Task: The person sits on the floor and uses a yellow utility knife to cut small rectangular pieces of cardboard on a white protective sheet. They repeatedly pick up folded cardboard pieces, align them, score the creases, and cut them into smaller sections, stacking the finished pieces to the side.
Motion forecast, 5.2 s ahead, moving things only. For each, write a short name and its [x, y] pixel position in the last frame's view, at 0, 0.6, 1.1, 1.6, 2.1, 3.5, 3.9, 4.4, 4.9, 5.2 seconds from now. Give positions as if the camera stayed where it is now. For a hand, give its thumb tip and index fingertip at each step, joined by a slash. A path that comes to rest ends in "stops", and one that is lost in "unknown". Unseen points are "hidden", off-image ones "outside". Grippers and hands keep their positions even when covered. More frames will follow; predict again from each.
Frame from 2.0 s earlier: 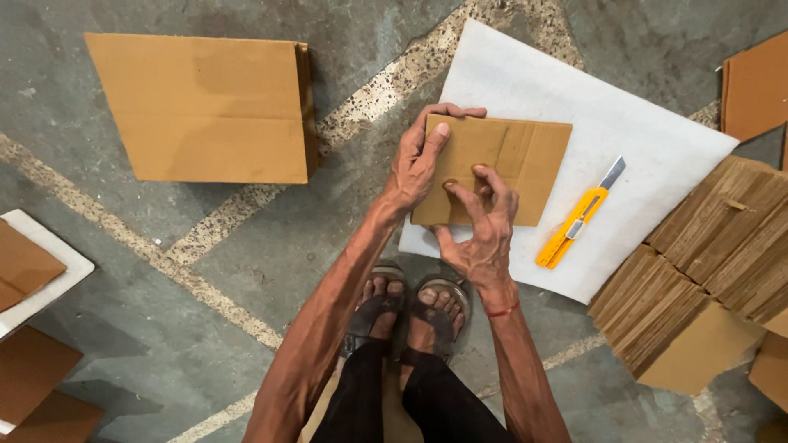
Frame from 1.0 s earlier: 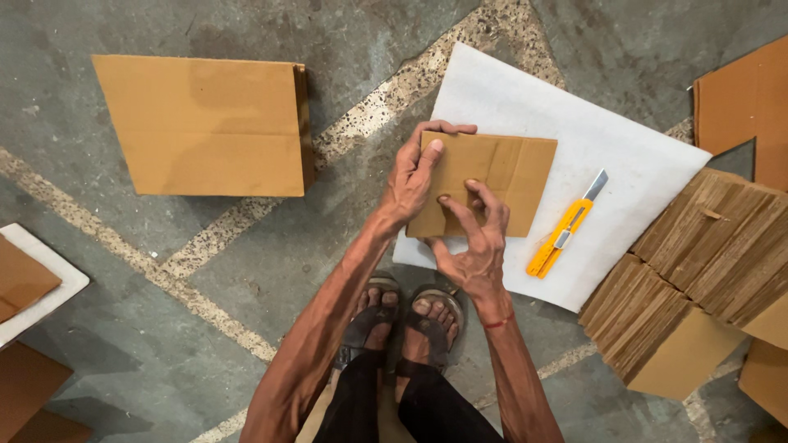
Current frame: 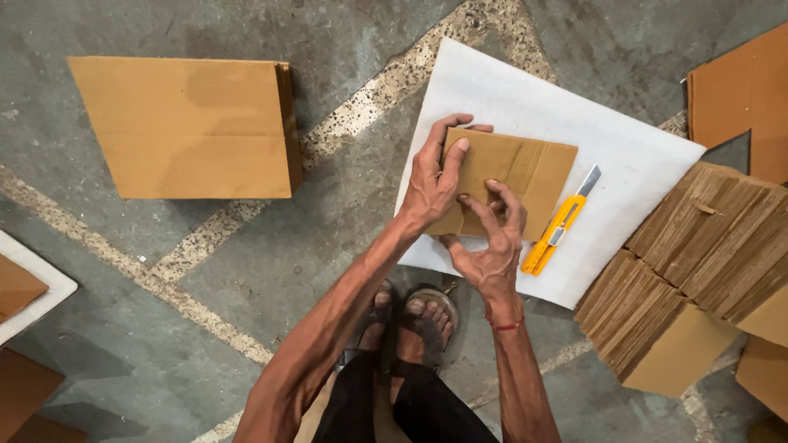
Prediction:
yellow utility knife: [559, 226] [559, 226] [559, 226] [559, 226] [559, 226] [559, 226] [567, 221] [562, 244] [537, 222] [534, 213]
small cardboard template piece: [473, 182] [470, 179] [471, 178] [469, 176] [468, 169] [467, 162] [464, 162] [469, 166] [471, 162] [469, 169]
small bundle of creased cardboard: [533, 186] [533, 188] [533, 186] [534, 182] [530, 175] [529, 172] [524, 171] [528, 178] [540, 173] [538, 181]
left hand: [462, 143]/[468, 121] [452, 169]/[440, 140] [443, 204]/[455, 147] [442, 204]/[455, 150] [436, 202]/[456, 164] [456, 176]/[496, 125] [453, 179]/[496, 120] [463, 213]/[512, 120] [493, 190]/[512, 117] [491, 180]/[521, 118]
right hand: [441, 237]/[461, 201] [446, 232]/[460, 197] [443, 235]/[464, 192] [478, 194]/[507, 170] [480, 188]/[502, 162] [541, 213]/[593, 202] [539, 216]/[568, 207] [542, 226]/[565, 207] [515, 204]/[542, 171] [513, 197]/[540, 162]

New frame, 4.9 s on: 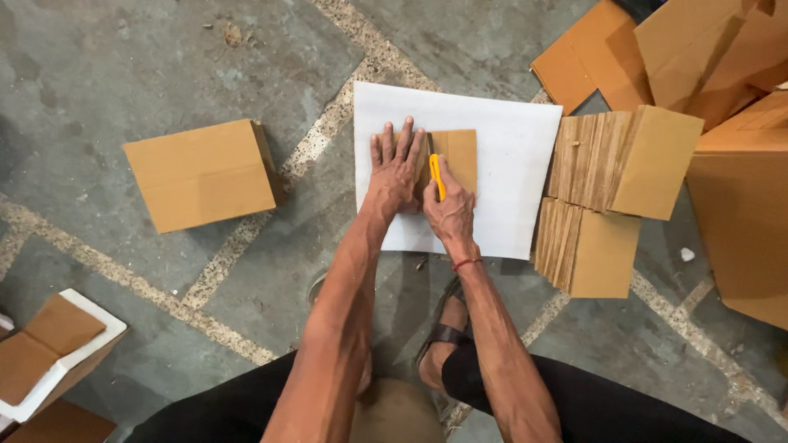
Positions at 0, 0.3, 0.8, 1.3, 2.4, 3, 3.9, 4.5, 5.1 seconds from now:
yellow utility knife: [437, 177] [435, 173] [434, 161] [432, 167] [438, 235] [435, 162] [433, 197] [447, 190] [430, 153]
left hand: [426, 188]/[417, 131] [422, 181]/[419, 127] [420, 187]/[421, 122] [415, 185]/[414, 131] [401, 173]/[414, 115] [415, 205]/[415, 130] [407, 189]/[417, 123] [412, 208]/[416, 131] [422, 167]/[418, 120]
right hand: [432, 181]/[442, 154] [430, 178]/[441, 151] [428, 168]/[439, 168] [428, 174]/[437, 175] [436, 244]/[444, 241] [430, 168]/[437, 169] [430, 206]/[439, 203] [443, 199]/[451, 200] [426, 163]/[435, 163]

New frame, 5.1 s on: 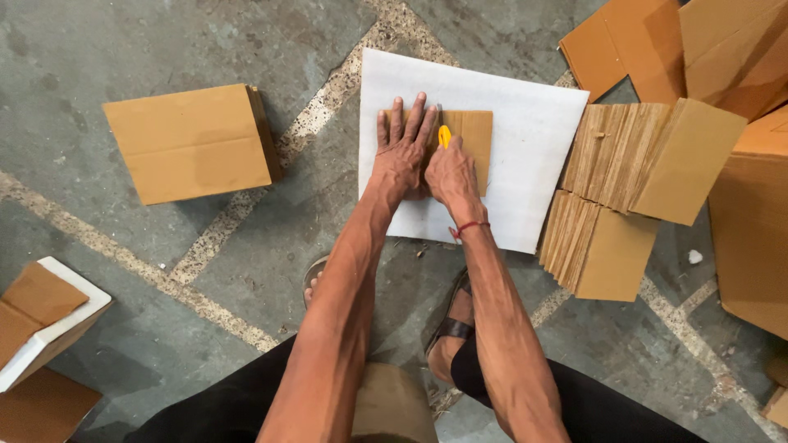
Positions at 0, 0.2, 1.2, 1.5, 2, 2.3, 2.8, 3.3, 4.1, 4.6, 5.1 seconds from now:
yellow utility knife: [445, 139] [448, 141] [452, 174] [442, 152] [441, 137] [444, 171] [439, 239] [449, 166] [439, 174] [436, 241] [449, 209]
small bundle of creased cardboard: [467, 149] [468, 148] [468, 152] [466, 151] [467, 148] [465, 153] [464, 155] [467, 152] [462, 151] [470, 168] [470, 168]
left hand: [433, 151]/[433, 101] [422, 166]/[429, 106] [421, 193]/[425, 114] [436, 166]/[427, 109] [430, 162]/[427, 111] [418, 188]/[424, 115] [410, 177]/[430, 104] [421, 194]/[425, 114] [418, 190]/[422, 111] [407, 180]/[428, 108] [408, 186]/[426, 114]
right hand: [438, 147]/[448, 148] [440, 148]/[450, 146] [445, 162]/[454, 161] [440, 156]/[449, 156] [436, 147]/[449, 143] [439, 174]/[448, 170] [433, 240]/[445, 239] [447, 166]/[455, 166] [434, 186]/[443, 182] [428, 246]/[438, 245] [441, 210]/[448, 211]

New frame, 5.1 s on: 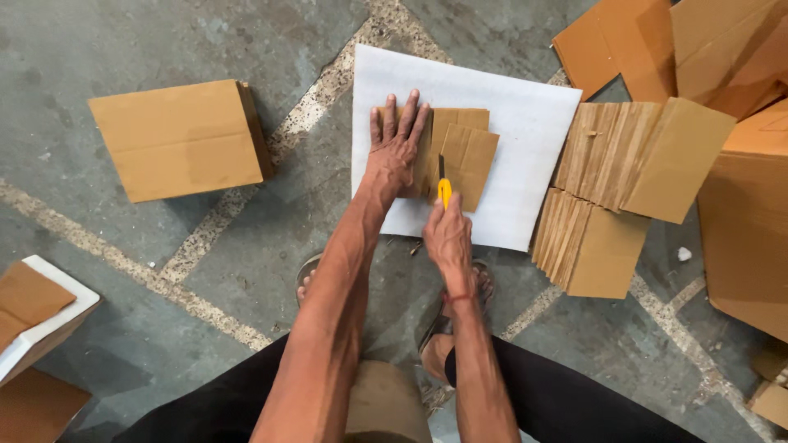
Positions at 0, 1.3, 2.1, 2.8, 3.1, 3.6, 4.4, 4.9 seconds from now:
yellow utility knife: [445, 196] [432, 228] [493, 188] stops
small bundle of creased cardboard: [465, 160] [465, 160] [464, 154] [466, 149] [528, 160] [633, 269] [619, 253] [619, 253]
bundle of cut cardboard rectangles: hidden hidden hidden hidden [428, 152] [428, 161] [428, 155] [404, 152]
left hand: [405, 177]/[422, 104] [415, 189]/[448, 115] [408, 168]/[450, 111] [409, 168]/[435, 92] [411, 193]/[427, 107] [414, 196]/[428, 102] [413, 195]/[421, 105] [380, 146]/[367, 125]
right hand: [438, 201]/[444, 201] [424, 232]/[435, 226] [456, 170]/[503, 145] [454, 155]/[493, 130] [535, 164]/[556, 141] [670, 272]/[692, 243] [454, 158]/[468, 142] [412, 154]/[435, 133]

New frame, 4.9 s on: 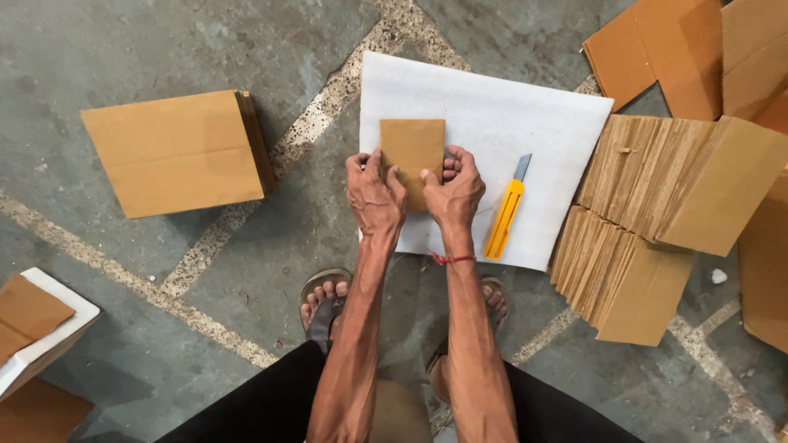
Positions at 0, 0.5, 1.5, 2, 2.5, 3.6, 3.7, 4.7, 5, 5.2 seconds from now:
small cardboard template piece: [411, 164] [414, 168] [402, 170] [403, 171] [401, 171] [400, 174] [400, 174] [432, 163] stops
bundle of cut cardboard rectangles: [416, 172] [419, 177] [437, 174] [729, 42] [698, 329] [660, 281] stops
left hand: [391, 168]/[378, 146] [435, 184]/[382, 155] [419, 166]/[406, 158] [432, 179]/[383, 148] [434, 180]/[391, 155] [438, 186]/[386, 150] [437, 186]/[384, 150] unknown
right hand: [425, 173]/[450, 151] [429, 178]/[439, 158] [450, 185]/[467, 155] [664, 154]/[691, 114] [729, 344]/[751, 312] [670, 351]/[651, 326] [665, 340]/[635, 303] [516, 226]/[504, 189] [324, 176]/[320, 147] [241, 162]/[264, 131]

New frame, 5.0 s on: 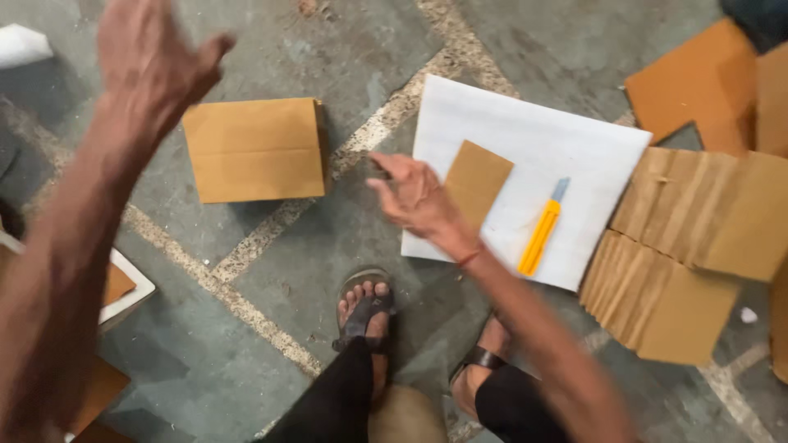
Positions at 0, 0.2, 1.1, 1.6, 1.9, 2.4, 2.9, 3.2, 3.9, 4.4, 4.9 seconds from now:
small cardboard template piece: [474, 187] [474, 187] [474, 187] [474, 187] [474, 187] [474, 187] [474, 187] [474, 187] [460, 188] [569, 218] [464, 187]
bundle of large cardboard sheets: [255, 150] [255, 150] [224, 139] [223, 139] [223, 138] [402, 195] [457, 195] [453, 195] [379, 119] [480, 172] [480, 185]
left hand: [214, 56]/[147, 34] [186, 139]/[149, 137] [183, 143]/[160, 121] [185, 141]/[164, 123] [182, 142]/[163, 125] [356, 188]/[339, 173] [434, 178]/[416, 167] [429, 181]/[410, 172] [360, 166]/[343, 138] [439, 188]/[428, 173] [432, 191]/[435, 188]
right hand: [373, 187]/[371, 160] [295, 169]/[316, 142] [276, 158]/[295, 138] [274, 158]/[292, 137] [275, 155]/[287, 144] [447, 185]/[458, 175] [500, 187]/[500, 187] [493, 186]/[499, 189] [448, 193]/[506, 176] [582, 212]/[592, 197] [488, 181]/[505, 159]

